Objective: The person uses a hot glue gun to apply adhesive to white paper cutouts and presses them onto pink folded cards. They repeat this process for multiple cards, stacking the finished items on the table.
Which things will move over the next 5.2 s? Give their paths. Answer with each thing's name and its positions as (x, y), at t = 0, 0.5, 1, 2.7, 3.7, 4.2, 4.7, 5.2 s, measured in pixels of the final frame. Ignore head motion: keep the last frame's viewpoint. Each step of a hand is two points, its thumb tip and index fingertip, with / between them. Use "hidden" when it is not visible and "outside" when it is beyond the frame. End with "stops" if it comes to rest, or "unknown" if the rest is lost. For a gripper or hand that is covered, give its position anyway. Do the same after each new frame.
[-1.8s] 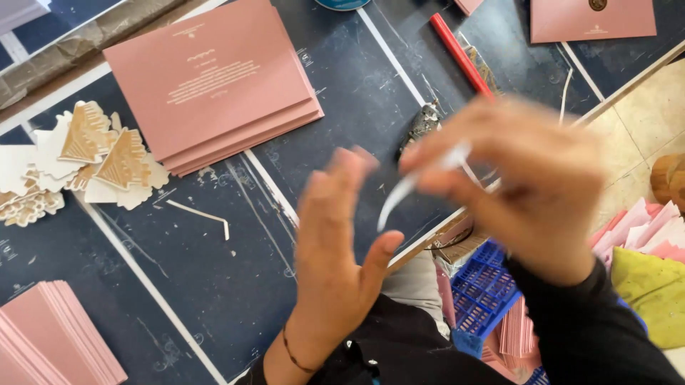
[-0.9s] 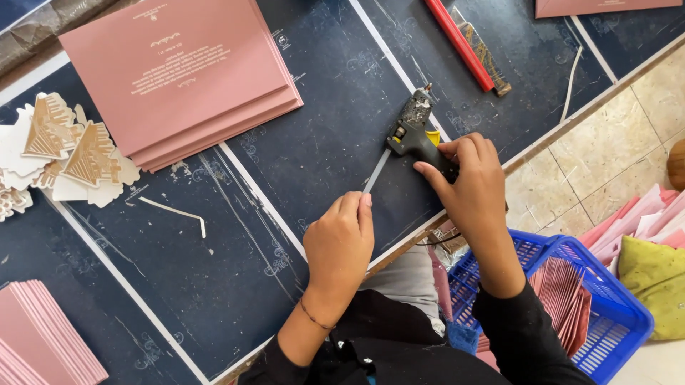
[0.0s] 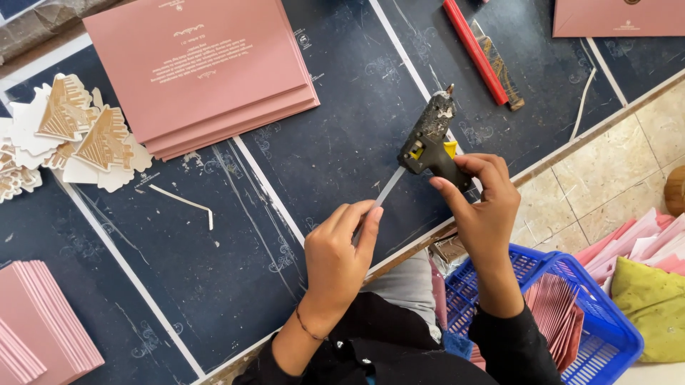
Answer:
black hot glue gun: (430, 139) (415, 148) (399, 162) (483, 109) (484, 109) (545, 89) (416, 198) (323, 278)
translucent glue stick: (383, 195) (374, 205) (362, 212) (409, 164) (409, 153) (470, 134) (463, 262) outside
pink folded card: (196, 59) (196, 59) (196, 59) (219, 53) (221, 273) stops
white and gold house cutout: (105, 142) (105, 142) (105, 142) (105, 142) (105, 142) (93, 161) (197, 269) (232, 272)
left hand: (381, 209)/(377, 206) (365, 219)/(382, 224) (359, 220)/(378, 230) (189, 72)/(142, 14) (112, 165)/(92, 152) (83, 140)/(71, 140) (187, 275)/(147, 261) (214, 294)/(212, 287)
right hand: (432, 174)/(457, 160) (420, 186)/(446, 169) (407, 197)/(431, 178) (484, 138)/(504, 132) (482, 136)/(505, 107) (533, 119)/(545, 103) (402, 221)/(394, 204) (303, 290)/(321, 273)

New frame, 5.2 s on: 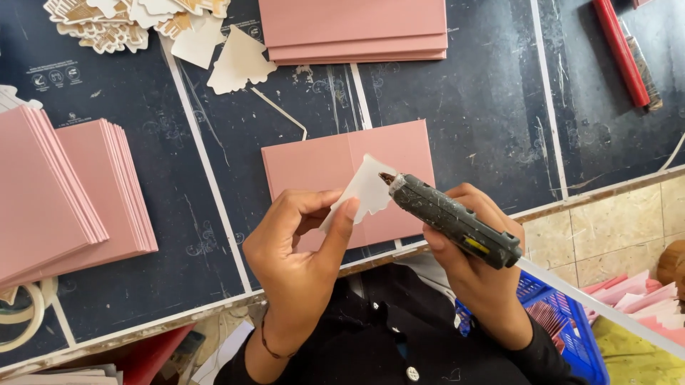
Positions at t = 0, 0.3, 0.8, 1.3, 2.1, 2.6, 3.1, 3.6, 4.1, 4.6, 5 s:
black hot glue gun: (455, 221) (454, 220) (439, 238) (454, 219) (442, 227) (550, 106) (548, 111) stops
translucent glue stick: (605, 310) (600, 309) (588, 322) (599, 310) (587, 309) (479, 178) (484, 155) stops
white and gold house cutout: (366, 190) (369, 196) (356, 180) (363, 186) (348, 173) (332, 166) (335, 169) (356, 185) (356, 194) stops
left hand: (351, 205)/(342, 199) (356, 207)/(348, 201) (338, 199)/(327, 193) (346, 204)/(337, 198) (330, 190)/(316, 185) (323, 181)/(312, 180) (338, 187)/(326, 192) (333, 200)/(323, 207) (340, 210)/(326, 220) stops
right hand: (425, 228)/(432, 221) (424, 229)/(434, 220) (415, 249)/(433, 243) (425, 227)/(441, 227) (426, 230)/(446, 235) (553, 146)/(569, 106) (347, 211)/(352, 198) (383, 187)/(384, 182) stops

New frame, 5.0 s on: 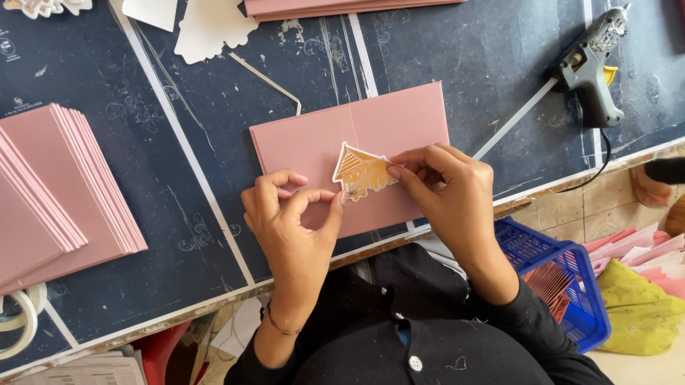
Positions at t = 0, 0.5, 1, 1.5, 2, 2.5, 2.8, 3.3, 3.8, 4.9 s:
black hot glue gun: (589, 62) (589, 62) (589, 62) (589, 62) (589, 62) (589, 62) (589, 61) (677, 133) outside (541, 165)
translucent glue stick: (515, 120) (515, 120) (515, 120) (515, 120) (515, 120) (515, 120) (522, 121) hidden hidden outside
pink folded card: outside outside outside outside outside outside (367, 161) (354, 178) stops
white and gold house cutout: hidden hidden hidden hidden hidden hidden hidden hidden (222, 44) (459, 171)
left hand: (345, 190)/(331, 205) (346, 189)/(330, 204) (349, 181)/(295, 134) (431, 163)/(400, 68) unknown
right hand: (394, 169)/(396, 161) (397, 169)/(398, 161) (395, 166)/(411, 149) (472, 138)/(475, 142) (488, 154)/(496, 135) (589, 108)/(630, 68) (581, 94)/(610, 65) outside outside (487, 193)/(480, 180)

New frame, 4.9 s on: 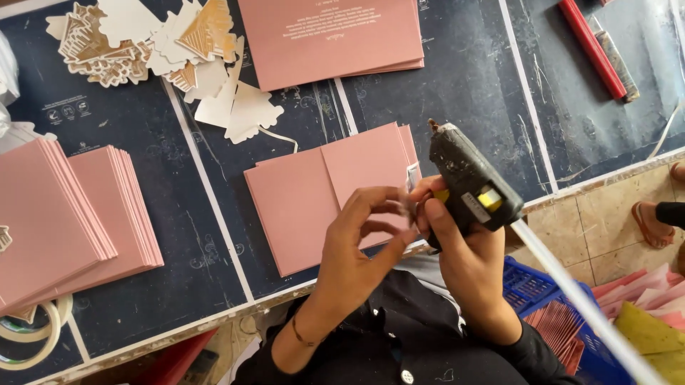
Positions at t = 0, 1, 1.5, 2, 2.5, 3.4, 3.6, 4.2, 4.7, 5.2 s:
black hot glue gun: (471, 180) (475, 160) (467, 187) (434, 210) (434, 205) (439, 206) (436, 209) (433, 213) (470, 172) (531, 112)
translucent glue stick: (583, 302) (588, 250) (592, 264) (568, 287) (567, 284) (574, 287) (572, 289) (575, 295) (579, 290) (463, 154)
white and gold house cutout: (412, 187) (386, 193) (347, 172) (353, 177) (357, 182) (358, 178) (353, 175) (347, 175) (337, 171) (320, 174)
left hand: (415, 230)/(407, 197) (418, 232)/(380, 185) (338, 186)/(347, 177) (348, 190)/(348, 197) (353, 200)/(349, 192) (349, 197)/(346, 189) (344, 196)/(341, 186) (336, 194)/(332, 186) (322, 191)/(324, 183) (311, 196)/(308, 189)
right hand: (434, 203)/(430, 194) (422, 185)/(434, 175) (440, 201)/(428, 197) (403, 212)/(416, 213) (406, 212)/(416, 208) (408, 211)/(428, 216) (407, 215)/(429, 217) (407, 217)/(432, 226) (450, 185)/(475, 188) (524, 134)/(563, 91)

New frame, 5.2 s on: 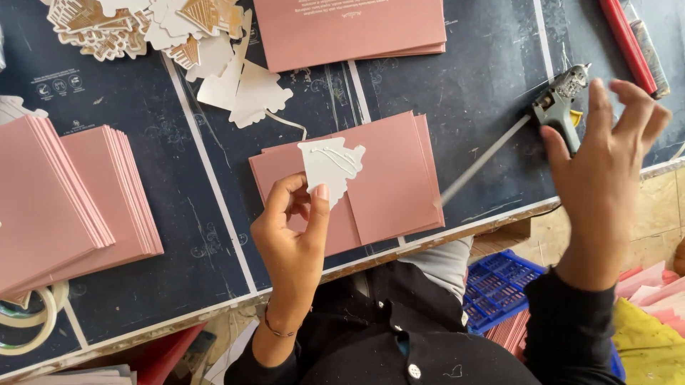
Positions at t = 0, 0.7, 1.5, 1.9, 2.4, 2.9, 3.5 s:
white and gold house cutout: (331, 167) (349, 177) (346, 195) stops
left hand: (321, 189)/(317, 182) (308, 198)/(307, 202) (330, 210)/(320, 223) stops
right hand: (545, 130)/(593, 86) (382, 184)/(384, 187) (377, 193)/(387, 195) (377, 196)/(389, 200) stops

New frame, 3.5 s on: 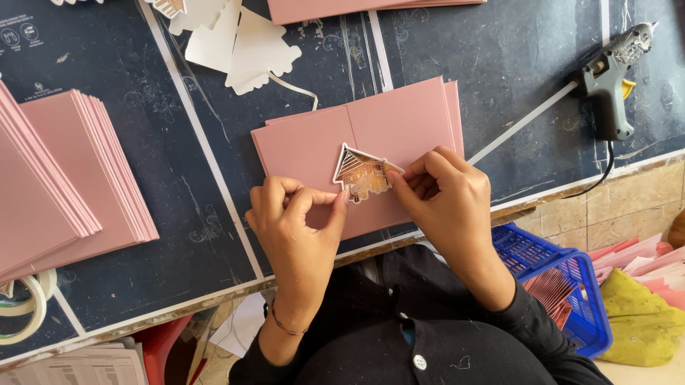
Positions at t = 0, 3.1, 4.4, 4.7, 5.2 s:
black hot glue gun: (612, 73) outside (675, 129) (652, 127) (577, 180)
translucent glue stick: (522, 122) hidden hidden outside outside
pink folded card: (369, 6) outside (381, 172) stops
white and gold house cutout: (363, 174) (379, 184) hidden hidden hidden
white and gold house cutout: hidden hidden outside outside (352, 138)
left hand: (345, 191)/(333, 205) outside outside outside (299, 139)/(326, 135)
right hand: (394, 174)/(407, 181) outside (638, 138)/(610, 144) (614, 136)/(593, 140) (535, 194)/(520, 185)

